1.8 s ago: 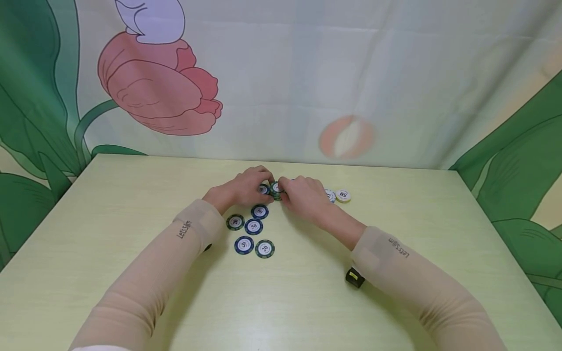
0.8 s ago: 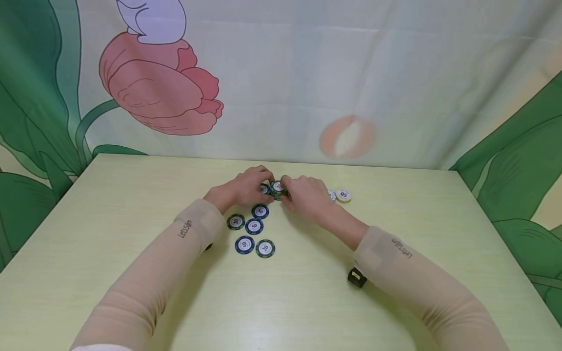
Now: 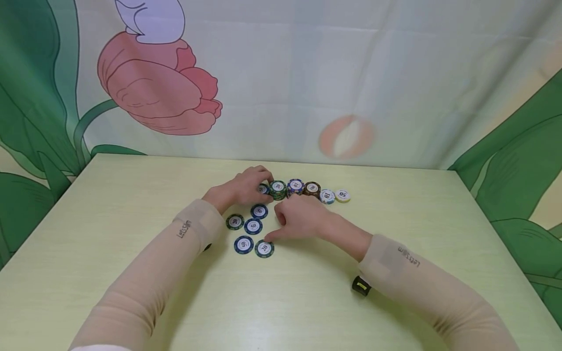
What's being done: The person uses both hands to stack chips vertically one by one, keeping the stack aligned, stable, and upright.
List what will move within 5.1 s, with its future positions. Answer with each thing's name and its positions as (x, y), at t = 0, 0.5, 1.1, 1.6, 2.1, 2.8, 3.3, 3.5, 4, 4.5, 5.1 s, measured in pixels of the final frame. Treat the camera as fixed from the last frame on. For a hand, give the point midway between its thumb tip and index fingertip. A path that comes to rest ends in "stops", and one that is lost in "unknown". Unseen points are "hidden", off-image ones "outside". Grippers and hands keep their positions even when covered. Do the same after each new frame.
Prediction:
green poker chip: (264, 249) (268, 241) (274, 226) (277, 219) (278, 216) (279, 217) (279, 217) (280, 215) (281, 202) (280, 195) (278, 191)
right hand: (271, 226) (274, 226) (277, 217) (278, 211) (275, 210) (274, 213) (277, 215) (278, 214) (277, 201) (277, 195) (277, 194)

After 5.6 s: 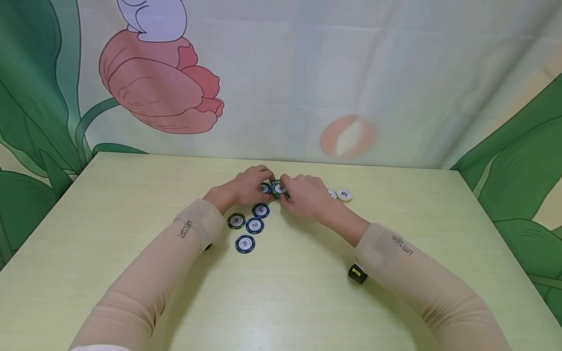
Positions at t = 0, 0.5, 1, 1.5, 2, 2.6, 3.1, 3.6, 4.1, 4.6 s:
left hand: (269, 189) (269, 189) (269, 189) (269, 189) (269, 189) (264, 189) (261, 188) (258, 189) stops
right hand: (277, 190) (277, 189) (278, 188) (278, 189) (281, 196) (274, 203) (266, 207) stops

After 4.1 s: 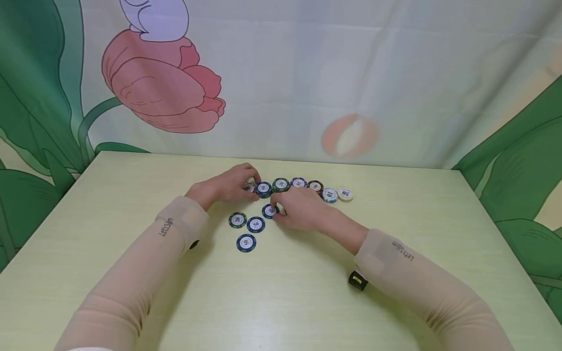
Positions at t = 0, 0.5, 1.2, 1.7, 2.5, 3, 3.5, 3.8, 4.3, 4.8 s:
blue poker chip: (270, 211) (271, 210) (270, 210) (266, 200) (265, 193) (264, 190) stops
right hand: (268, 208) (267, 210) (268, 210) (264, 199) (265, 197) (265, 194) (264, 192) (264, 190) (264, 190) (259, 204)

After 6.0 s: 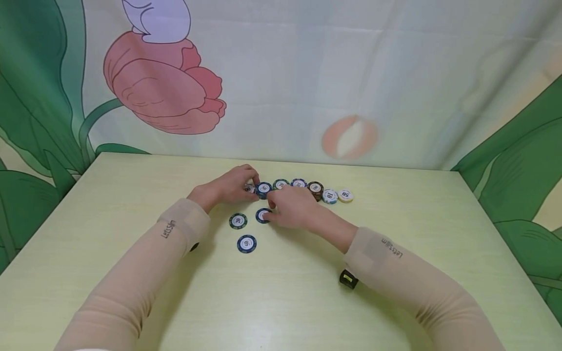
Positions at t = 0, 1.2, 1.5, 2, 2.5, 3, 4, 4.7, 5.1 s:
blue poker chip: (263, 215) (263, 214) (263, 213) (266, 203) (265, 195) (264, 190) stops
right hand: (264, 210) (263, 214) (264, 214) (266, 202) (265, 196) stops

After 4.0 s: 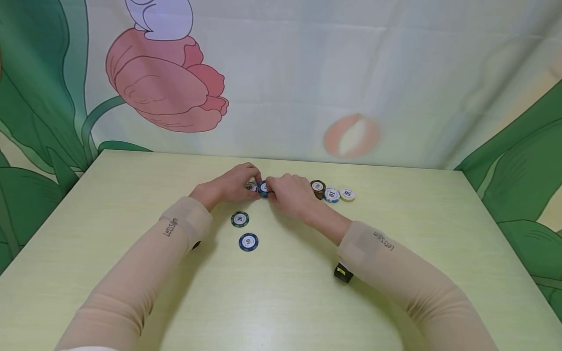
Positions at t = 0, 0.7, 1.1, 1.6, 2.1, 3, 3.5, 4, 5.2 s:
blue poker chip: (249, 242) (249, 242) (249, 242) (249, 242) (253, 236) (267, 214) (268, 212) (268, 211) (267, 194)
right hand: (267, 191) (266, 190) (265, 192) (254, 220) (259, 222) (268, 209) (265, 208) (267, 212) (267, 195)

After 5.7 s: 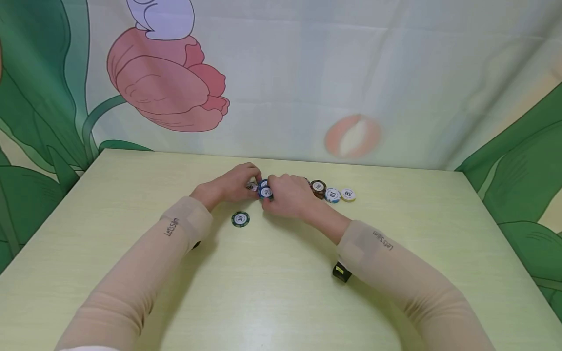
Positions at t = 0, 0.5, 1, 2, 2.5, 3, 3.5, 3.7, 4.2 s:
left hand: (256, 188) (256, 189) (257, 189) (257, 189) (257, 188) (257, 186) (240, 199) (240, 209) (242, 215)
right hand: (266, 194) (266, 191) (266, 190) (266, 187) (274, 184) (281, 187) stops

